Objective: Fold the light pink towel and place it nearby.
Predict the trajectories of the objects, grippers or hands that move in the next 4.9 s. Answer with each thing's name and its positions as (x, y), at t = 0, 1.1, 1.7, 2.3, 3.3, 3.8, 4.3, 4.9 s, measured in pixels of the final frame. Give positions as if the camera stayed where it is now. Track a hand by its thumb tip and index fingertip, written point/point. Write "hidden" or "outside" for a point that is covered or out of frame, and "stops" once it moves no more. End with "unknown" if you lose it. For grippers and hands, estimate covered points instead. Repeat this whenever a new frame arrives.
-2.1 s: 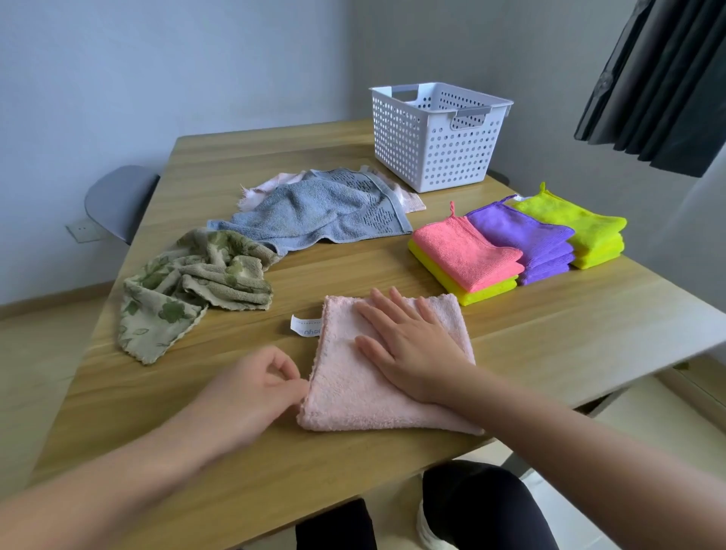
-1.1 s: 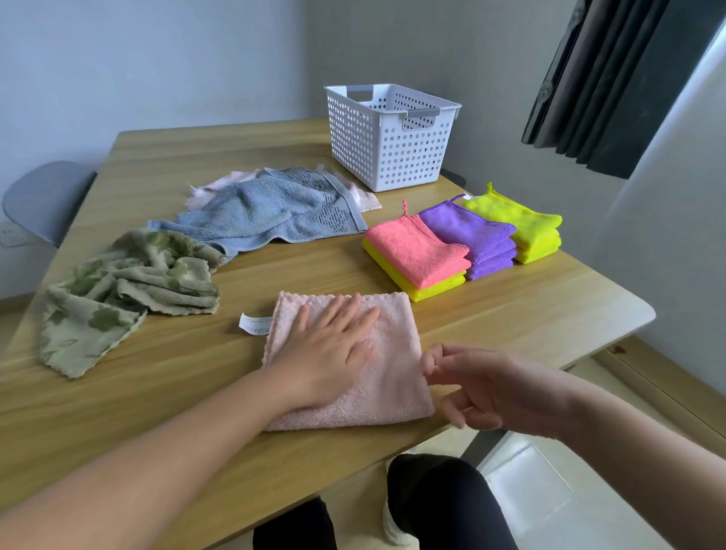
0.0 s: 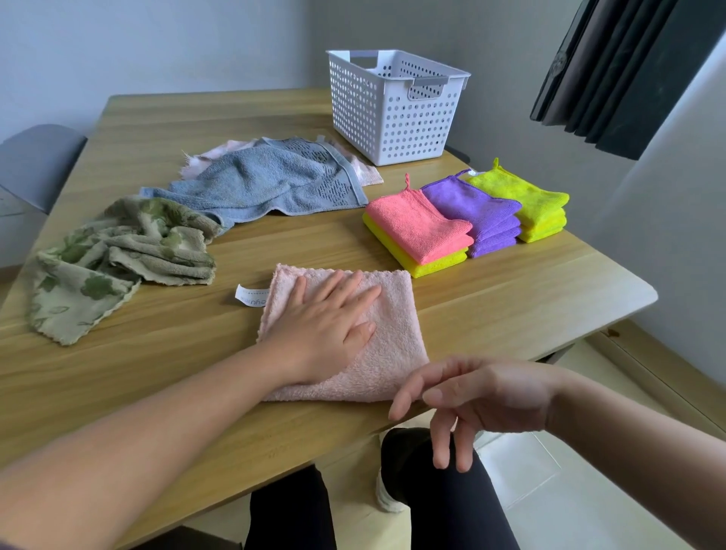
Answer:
light pink towel: (344, 336) (348, 336) (344, 332) (336, 366) (334, 330) (334, 325) (319, 334) (319, 332)
left hand: (370, 320)/(379, 279) (374, 322)/(378, 280) (330, 316)/(320, 270) (335, 484)/(318, 347) (270, 306)/(252, 347) (265, 304)/(250, 299) (322, 360)/(300, 295) (275, 341)/(292, 288)
right hand: (418, 399)/(388, 412) (456, 385)/(430, 398) (353, 334)/(360, 284) (393, 435)/(359, 353) (395, 292)/(417, 332) (395, 280)/(409, 298) (335, 346)/(329, 292) (326, 355)/(320, 285)

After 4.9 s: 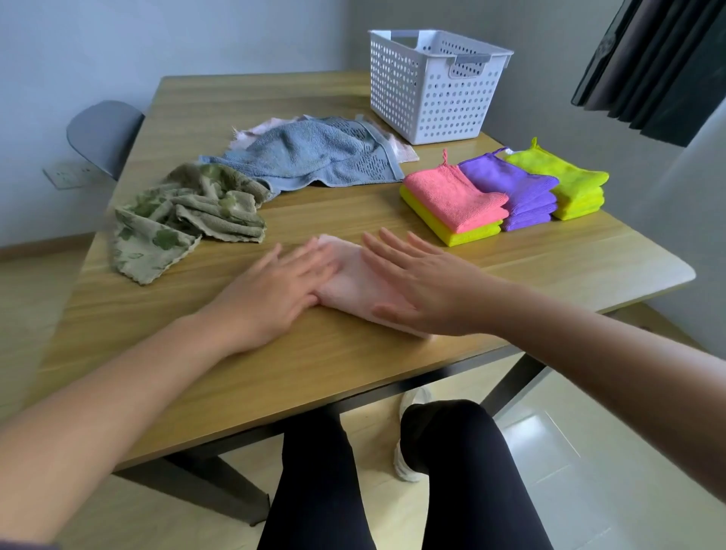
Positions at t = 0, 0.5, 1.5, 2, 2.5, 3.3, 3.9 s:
light pink towel: (361, 286) (405, 290) (629, 255) (601, 239) (586, 224) (610, 235) (610, 235)
stack of coral and yellow cloths: (454, 203) (454, 203) (454, 203) (447, 185) (445, 176) stops
left hand: (321, 291)/(337, 245) (339, 268)/(331, 227) (473, 234)/(461, 182) (476, 221)/(493, 187) (475, 213)/(481, 167) (356, 243)/(350, 203) (281, 211)/(273, 205)
right hand: (368, 303)/(363, 244) (413, 315)/(384, 270) (619, 256)/(607, 223) (601, 240)/(582, 211) (579, 229)/(565, 201) (526, 221)/(525, 181) (356, 228)/(347, 204)

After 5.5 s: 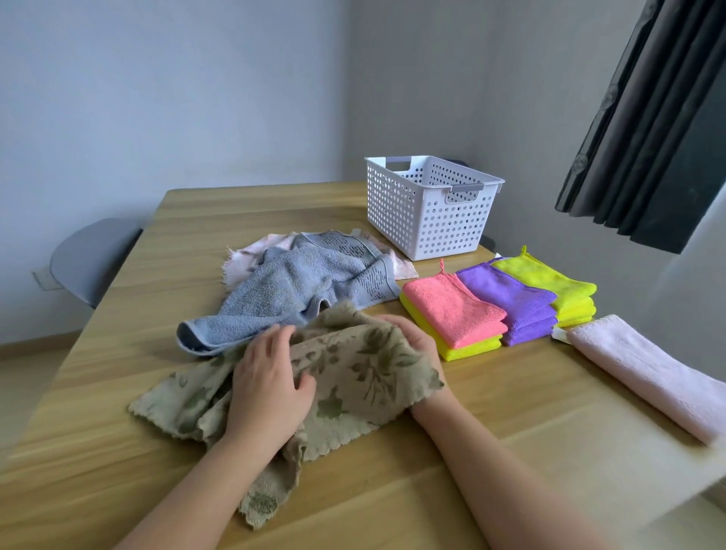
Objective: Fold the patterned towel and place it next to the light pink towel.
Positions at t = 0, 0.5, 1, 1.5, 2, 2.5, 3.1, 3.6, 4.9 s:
green floral patterned towel: (318, 380) (358, 408) (326, 379) (313, 410) (326, 373) (334, 337) (360, 517) (354, 507) (331, 269)
left hand: (309, 368)/(294, 328) (322, 347)/(341, 381) (280, 323)/(306, 328) (301, 342)/(325, 358) (238, 308)/(288, 303) (237, 287)/(232, 244) (251, 462)/(258, 455) (259, 461)/(241, 446) (162, 155)/(167, 166)
right hand: (366, 347)/(365, 328) (408, 307)/(376, 314) (419, 300)/(354, 334) (397, 320)/(378, 319) (423, 310)/(416, 312) (447, 262)/(441, 268) (478, 420)/(477, 437) (423, 426)/(410, 416) (492, 173)/(499, 184)

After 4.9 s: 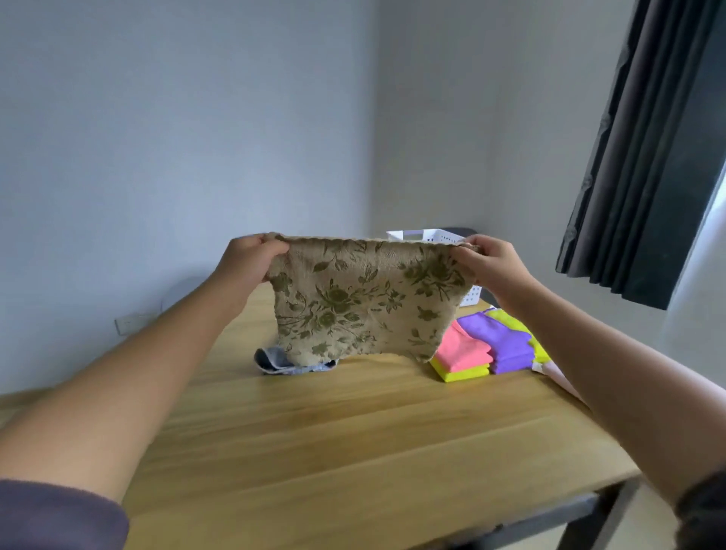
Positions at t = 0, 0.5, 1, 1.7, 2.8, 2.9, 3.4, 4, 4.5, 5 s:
green floral patterned towel: (365, 297) (376, 439) (365, 437) (361, 439) (363, 440) (363, 440) (363, 435) (362, 432) (369, 418) (381, 387)
left hand: (290, 247)/(287, 251) (289, 414)/(295, 426) (290, 402)/(293, 405) (287, 410)/(289, 407) (291, 414)/(293, 410) (291, 410)/(293, 407) (290, 403)/(292, 400) (288, 397)/(284, 397) (291, 389)/(283, 387) (296, 357)/(298, 357)
right hand: (451, 252)/(453, 258) (452, 403)/(454, 411) (427, 391)/(423, 389) (427, 406)/(422, 403) (430, 403)/(430, 401) (429, 404)/(430, 402) (428, 405)/(432, 401) (428, 392)/(436, 390) (443, 383)/(452, 381) (473, 355)/(480, 364)

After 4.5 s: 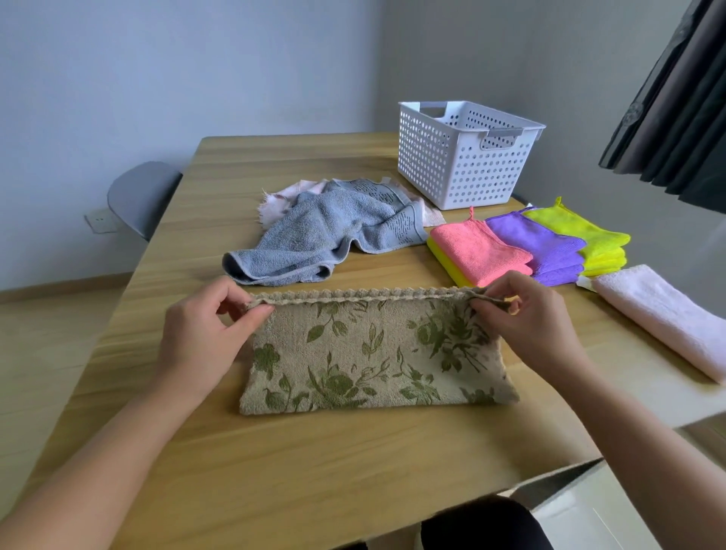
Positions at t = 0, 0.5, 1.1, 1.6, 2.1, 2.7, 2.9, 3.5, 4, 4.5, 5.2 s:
green floral patterned towel: (374, 349) (400, 323) (380, 377) (381, 377) (375, 377) (374, 433) (375, 428) (384, 409) (385, 433) (382, 365) (380, 351)
left hand: (268, 310)/(253, 310) (263, 270)/(262, 272) (289, 306)/(272, 316) (384, 372)/(371, 318) (339, 357)/(328, 310) (325, 380)/(295, 375) (360, 437)/(364, 356) (385, 522)/(376, 401) outside/(379, 446) (336, 328)/(317, 362) (322, 309)/(318, 273)
right hand: (474, 304)/(488, 304) (543, 274)/(557, 289) (480, 313)/(487, 315) (378, 372)/(387, 320) (408, 375)/(414, 321) (399, 367)/(409, 324) (371, 401)/(403, 344) (410, 447)/(389, 367) (455, 504)/(404, 449) (419, 328)/(415, 347) (416, 321)/(430, 305)

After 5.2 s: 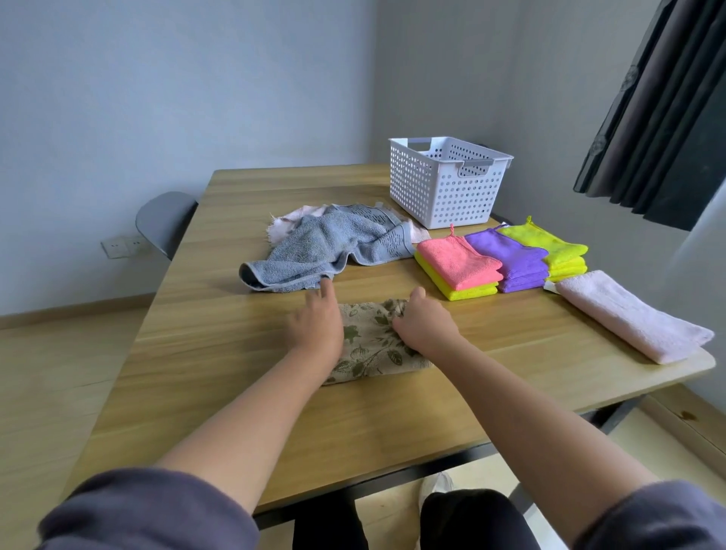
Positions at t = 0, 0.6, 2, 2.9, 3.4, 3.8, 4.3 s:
left hand: (323, 307)/(320, 277) (386, 334)/(381, 302) (392, 331)/(402, 303) (377, 305)/(380, 285) (305, 346)/(311, 333) (315, 346)/(322, 344) (353, 357)/(348, 357)
right hand: (402, 317)/(414, 304) (411, 322)/(400, 351) (422, 382)/(413, 388) (441, 328)/(435, 337) (346, 337)/(342, 307) (346, 336)/(342, 307) (350, 331)/(342, 309)

